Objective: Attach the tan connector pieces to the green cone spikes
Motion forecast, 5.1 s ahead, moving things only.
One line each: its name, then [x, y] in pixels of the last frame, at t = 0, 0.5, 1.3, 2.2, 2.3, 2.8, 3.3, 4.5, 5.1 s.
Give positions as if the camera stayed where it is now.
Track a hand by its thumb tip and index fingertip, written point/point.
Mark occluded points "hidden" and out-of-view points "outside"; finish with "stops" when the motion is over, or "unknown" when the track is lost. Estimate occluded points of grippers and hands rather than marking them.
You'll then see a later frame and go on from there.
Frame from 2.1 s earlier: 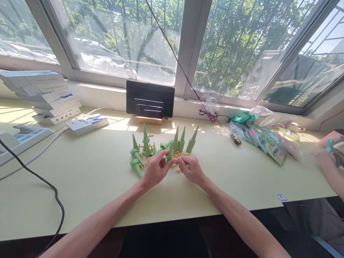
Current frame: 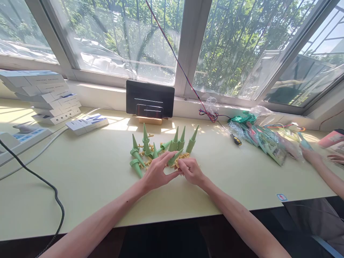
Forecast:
tan connector piece: [177, 163] [177, 165] [176, 164] [175, 165] [175, 165] [175, 166] [176, 165] [177, 155] [177, 156]
left hand: [180, 170]/[179, 153] [179, 169]/[179, 155] [177, 167]/[173, 165] [177, 168]/[174, 163] [177, 168]/[175, 163] [177, 167]/[175, 163] [178, 168]/[176, 161] [175, 161]/[174, 155] [174, 161]/[173, 152]
right hand: [179, 160]/[184, 174] [179, 161]/[183, 175] [177, 163]/[186, 172] [177, 162]/[182, 176] [177, 162]/[183, 176] [176, 161]/[178, 175] [177, 160]/[180, 173] [179, 157]/[178, 155] [179, 158]/[177, 158]

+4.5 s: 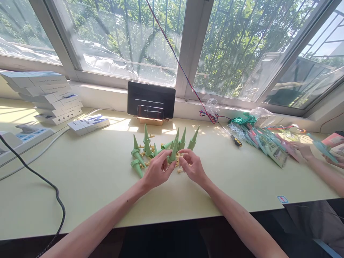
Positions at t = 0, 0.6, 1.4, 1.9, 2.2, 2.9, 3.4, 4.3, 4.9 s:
green cone spike: [174, 153] [174, 153] [175, 153] [177, 156] [178, 156] [175, 153] [175, 153] [176, 158] [178, 160]
tan connector piece: [178, 156] [178, 157] [179, 159] [178, 161] [179, 162] [179, 158] [178, 159] [180, 162] [181, 164]
right hand: [180, 157]/[178, 155] [179, 159]/[177, 159] [180, 159]/[183, 167] [180, 158]/[181, 166] [181, 157]/[181, 168] [181, 154]/[182, 166] [180, 157]/[181, 168] [182, 154]/[184, 171] [181, 156]/[188, 173]

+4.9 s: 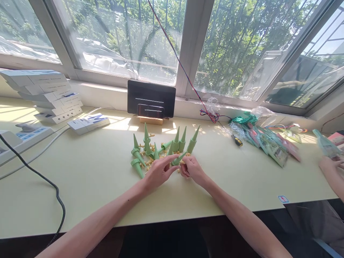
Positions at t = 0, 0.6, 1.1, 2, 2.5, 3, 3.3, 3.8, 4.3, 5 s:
green cone spike: [178, 159] [176, 152] [175, 155] [178, 156] [177, 153] [176, 153] [176, 153] [176, 153] [179, 153] [179, 157]
left hand: [179, 167]/[179, 156] [176, 160]/[174, 152] [178, 165]/[175, 155] [177, 163]/[178, 154] [176, 157]/[176, 152] [175, 156]/[176, 152] [175, 157]/[177, 153] [174, 159]/[176, 153] [175, 163]/[177, 155] [176, 163]/[180, 156]
right hand: [181, 155]/[188, 173] [180, 157]/[183, 166] [180, 159]/[183, 168] [179, 155]/[185, 170] [183, 151]/[185, 165] [180, 157]/[183, 164] [180, 157]/[182, 163] [180, 158]/[185, 166] [182, 156]/[184, 168] [182, 153]/[187, 169]

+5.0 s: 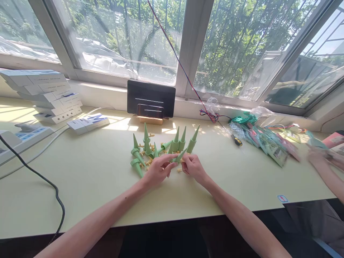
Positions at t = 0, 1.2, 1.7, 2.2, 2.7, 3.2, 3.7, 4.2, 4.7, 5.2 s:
left hand: [176, 163]/[180, 156] [176, 160]/[178, 156] [176, 160]/[180, 159] [176, 160]/[177, 167] [176, 161]/[175, 171] [177, 163]/[173, 174] [177, 162]/[174, 173] [177, 162]/[178, 167] stops
right hand: [182, 153]/[187, 169] [179, 158]/[181, 166] [179, 161]/[185, 169] [178, 162]/[183, 169] [174, 166]/[183, 170] stops

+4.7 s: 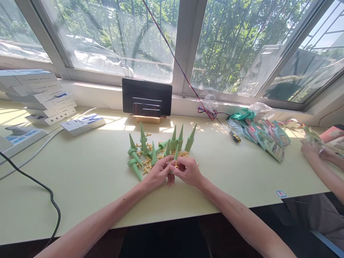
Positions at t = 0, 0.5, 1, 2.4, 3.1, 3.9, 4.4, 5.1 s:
green cone spike: [176, 154] [176, 155] [172, 155] [167, 163] hidden hidden hidden hidden
left hand: [177, 162]/[177, 166] [176, 162]/[177, 167] [173, 159]/[172, 160] [169, 160]/[167, 164] [170, 161]/[169, 167] [171, 160]/[170, 166] [173, 163]/[174, 163] [172, 161]/[174, 163]
right hand: [171, 166]/[183, 171] [170, 167]/[183, 171] [173, 164]/[180, 169] [181, 154]/[181, 156] [177, 170]/[175, 168] [178, 159]/[180, 161] [177, 158]/[178, 158] [178, 158]/[178, 157]

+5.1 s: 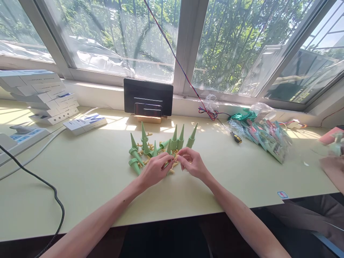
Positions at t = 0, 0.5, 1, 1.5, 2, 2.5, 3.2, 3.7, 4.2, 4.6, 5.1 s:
green cone spike: hidden hidden [168, 167] [168, 163] [169, 164] [169, 165] [165, 148] [164, 147] [166, 148] stops
tan connector piece: [176, 158] [175, 157] [179, 153] [180, 153] [180, 153] [181, 152] [182, 152] [177, 156] [176, 158] stops
left hand: [173, 161]/[174, 162] [172, 160]/[173, 160] [168, 157]/[168, 157] [171, 162]/[167, 164] [172, 165]/[166, 169] [172, 167]/[169, 167] [167, 154]/[163, 149] [167, 153]/[163, 147] [168, 154]/[164, 150] stops
right hand: [178, 157]/[179, 157] [177, 158]/[178, 158] [180, 153]/[180, 155] [181, 152]/[181, 154] [181, 152]/[181, 154] [182, 152]/[182, 154] [183, 150]/[183, 153] [178, 156]/[178, 157] [176, 159]/[176, 159] stops

